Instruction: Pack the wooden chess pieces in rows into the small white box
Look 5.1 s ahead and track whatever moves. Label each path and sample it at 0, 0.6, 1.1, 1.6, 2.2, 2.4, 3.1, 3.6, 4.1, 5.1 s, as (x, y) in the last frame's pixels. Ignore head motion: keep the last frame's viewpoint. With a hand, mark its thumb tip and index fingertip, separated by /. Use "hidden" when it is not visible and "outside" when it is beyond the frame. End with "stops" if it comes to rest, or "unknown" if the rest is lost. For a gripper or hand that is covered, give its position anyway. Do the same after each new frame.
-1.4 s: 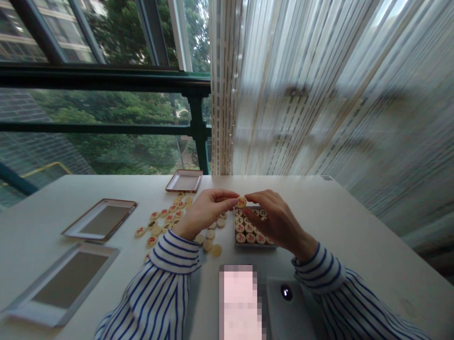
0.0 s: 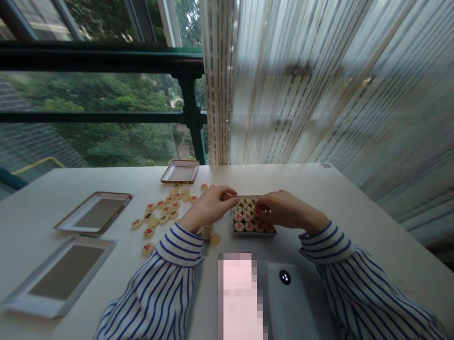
left hand: (240, 199)/(239, 197) (239, 199)/(238, 198) (239, 199)/(237, 198) (238, 199)/(236, 198) (237, 200)/(237, 198) (237, 199)/(236, 198) (224, 186)/(222, 183) (208, 176)/(208, 172) (203, 186)/(203, 182) (194, 234)/(186, 232)
right hand: (259, 211)/(262, 215) (261, 214)/(262, 217) (265, 216)/(260, 220) (264, 216)/(261, 221) (264, 217)/(262, 223) (263, 214)/(265, 218) (264, 190)/(261, 192) (257, 195)/(252, 194) (249, 204)/(245, 204) (228, 228)/(224, 229)

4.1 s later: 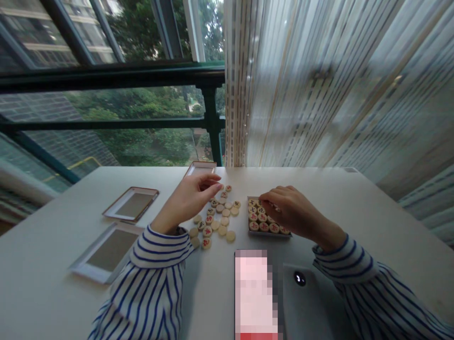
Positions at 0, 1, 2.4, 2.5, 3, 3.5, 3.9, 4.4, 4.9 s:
round wooden chess piece with red character: (206, 243) hidden (225, 211) (231, 204) (267, 191) (266, 194) (268, 190) (267, 191) (266, 194)
left hand: (223, 185)/(222, 181) (212, 229)/(205, 226) (226, 208)/(222, 204) (233, 204)/(230, 198) (267, 196)/(261, 186) (268, 201)/(263, 190) (268, 196)/(261, 186) (265, 191)/(260, 186) (263, 193)/(259, 187)
right hand: (265, 204)/(261, 204) (244, 226)/(240, 226) (263, 204)/(260, 204) (266, 201)/(262, 201) (275, 190)/(272, 190) (269, 195)/(268, 193) (271, 190)/(270, 187) (268, 194)/(267, 189) (269, 193)/(268, 193)

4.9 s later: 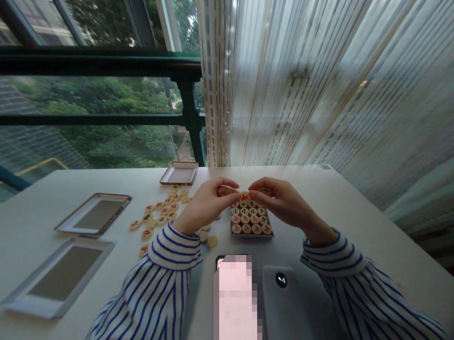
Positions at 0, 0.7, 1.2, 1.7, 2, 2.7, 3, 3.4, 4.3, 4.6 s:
round wooden chess piece with red character: (245, 196) (247, 197) (245, 196) (245, 195) (245, 194) (243, 196) (247, 199) (253, 202) (265, 213) (265, 214)
left hand: (244, 195)/(240, 188) (251, 204)/(245, 192) (244, 197)/(239, 188) (243, 194)/(240, 187) (243, 195)/(239, 187) (242, 194)/(239, 188) (243, 196)/(240, 189) (234, 198)/(234, 192) (232, 202)/(231, 196) (231, 202)/(230, 197)
right hand: (249, 194)/(248, 194) (249, 193)/(249, 192) (249, 195)/(248, 192) (249, 195)/(246, 191) (248, 196)/(246, 191) (247, 204)/(241, 194) (250, 206)/(245, 196) (256, 206)/(252, 201) (267, 217)/(268, 219) (267, 218)/(267, 220)

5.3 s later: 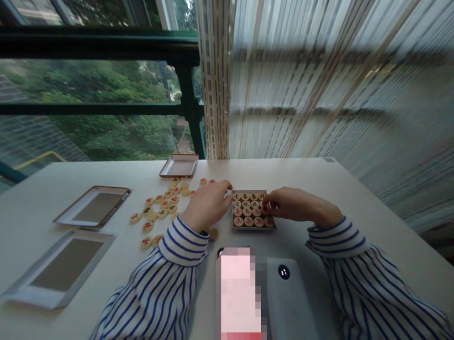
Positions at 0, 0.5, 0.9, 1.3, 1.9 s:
left hand: (232, 195)/(231, 190) (231, 195)/(231, 190) (231, 195)/(230, 189) (231, 195)/(230, 189) (225, 189)/(224, 183)
right hand: (269, 211)/(268, 213) (272, 213)/(268, 215) (273, 214)/(268, 216) (273, 213)/(269, 217) (275, 200)/(273, 201)

